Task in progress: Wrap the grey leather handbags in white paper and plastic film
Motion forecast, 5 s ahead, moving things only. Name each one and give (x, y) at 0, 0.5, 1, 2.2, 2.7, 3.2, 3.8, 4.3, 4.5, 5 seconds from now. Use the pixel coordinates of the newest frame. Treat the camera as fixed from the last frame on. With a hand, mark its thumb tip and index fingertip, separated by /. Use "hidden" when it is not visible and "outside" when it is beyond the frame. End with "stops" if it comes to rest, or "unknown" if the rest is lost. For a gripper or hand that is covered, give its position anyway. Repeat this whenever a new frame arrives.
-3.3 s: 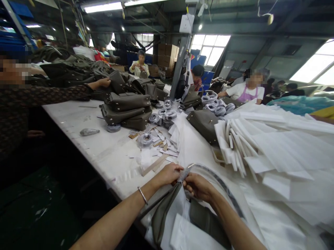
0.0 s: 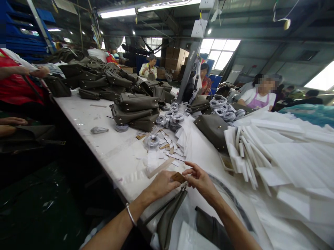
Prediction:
coiled strap in plastic film: hidden hidden hidden (211, 176) (207, 196) (210, 199) (210, 199) (209, 196) (209, 199) (207, 199)
left hand: (181, 183)/(183, 184) (179, 173)/(181, 178) (202, 230)/(208, 215) (209, 192)/(208, 179) (162, 165)/(163, 166) (162, 154)/(165, 150) (204, 178)/(205, 173) (203, 179)/(204, 179) (212, 194)/(207, 186) (208, 191)/(208, 188)
right hand: (184, 177)/(183, 164) (187, 181)/(183, 180) (187, 185)/(184, 181) (207, 171)/(206, 168) (214, 190)/(217, 188) (207, 182)/(204, 180) (222, 185)/(219, 188) (224, 201)/(224, 203) (222, 207)/(223, 211) (220, 208)/(219, 209)

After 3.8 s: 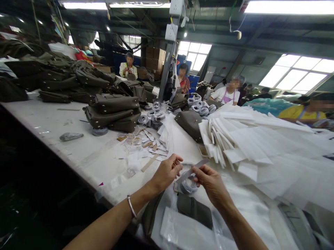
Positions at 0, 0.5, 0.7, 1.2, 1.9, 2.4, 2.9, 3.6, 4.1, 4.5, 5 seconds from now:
coiled strap in plastic film: (188, 183) (189, 183) (189, 184) (188, 185) (189, 184) (189, 185) (191, 182) (190, 186) (192, 190) (190, 193) (186, 191)
left hand: (182, 166)/(182, 162) (183, 169)/(185, 169) (191, 180)/(187, 175) (188, 178)/(188, 176) (186, 179)/(188, 175) (190, 178)/(192, 173) (190, 160)/(186, 180) (194, 172)/(193, 178) (197, 183)/(194, 180) (194, 189)/(194, 187) (195, 186)/(194, 184)
right hand: (194, 168)/(193, 172) (199, 182)/(200, 184) (198, 188)/(199, 191) (197, 189)/(196, 191) (201, 181)/(203, 185) (199, 178)/(193, 177) (201, 177)/(196, 178) (197, 178)/(197, 182) (194, 181)/(197, 180) (197, 183)/(199, 188) (197, 182)/(192, 182)

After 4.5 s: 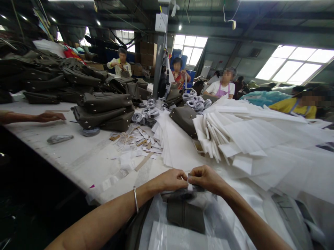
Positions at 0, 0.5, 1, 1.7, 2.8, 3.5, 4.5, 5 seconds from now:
grey handbag wrapped in white paper and film: (180, 224) (180, 224) (180, 224) (180, 224) (180, 224) (180, 224) (180, 224) (189, 227)
coiled strap in plastic film: (184, 190) (180, 188) (178, 186) (177, 180) (181, 182) (184, 180) (180, 177) (190, 180)
left hand: (186, 186)/(187, 184) (188, 183)/(187, 181) (188, 184)/(187, 176) (190, 177)/(185, 170) (190, 178)/(186, 169) (187, 178)/(187, 171) (175, 168)/(173, 159) (193, 173)/(197, 167)
right hand: (190, 180)/(193, 185) (190, 179)/(185, 179) (201, 193)/(196, 182) outside (246, 218)/(240, 216) (188, 178)/(194, 190) (227, 229)/(230, 244) outside

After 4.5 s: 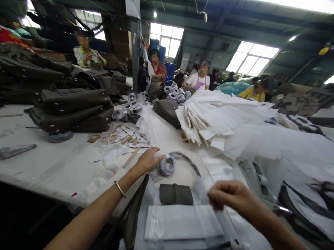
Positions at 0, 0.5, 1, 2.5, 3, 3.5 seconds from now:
grey handbag wrapped in white paper and film: (175, 207) (178, 203) outside outside stops
coiled strap in plastic film: (168, 165) (176, 165) outside (314, 181) stops
left hand: (162, 157)/(160, 151) (179, 158)/(182, 153) outside unknown
right hand: (207, 194)/(210, 205) (219, 237)/(207, 218) outside outside outside outside

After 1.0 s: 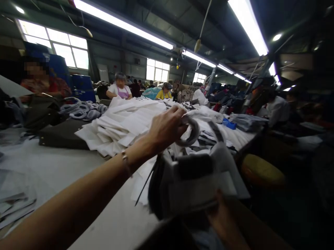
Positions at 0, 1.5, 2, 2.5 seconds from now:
grey handbag wrapped in white paper and film: (197, 177) (203, 146) stops
coiled strap in plastic film: (187, 131) (190, 138) stops
right hand: (212, 180)/(206, 178) outside outside outside

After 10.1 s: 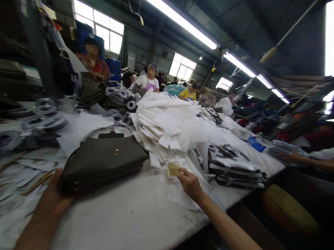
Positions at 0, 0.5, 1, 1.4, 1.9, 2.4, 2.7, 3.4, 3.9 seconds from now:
grey leather handbag with gold clasp: hidden hidden (110, 160) (118, 164) (118, 196) (132, 237) (127, 241) (127, 220) (130, 215)
right hand: (180, 176)/(176, 176) (151, 194)/(150, 179) (170, 202)/(168, 186) (161, 180)/(162, 173) (156, 171)/(155, 168) (176, 223)/(175, 207) outside/(135, 220) (153, 229)/(128, 227) (152, 218)/(140, 220)

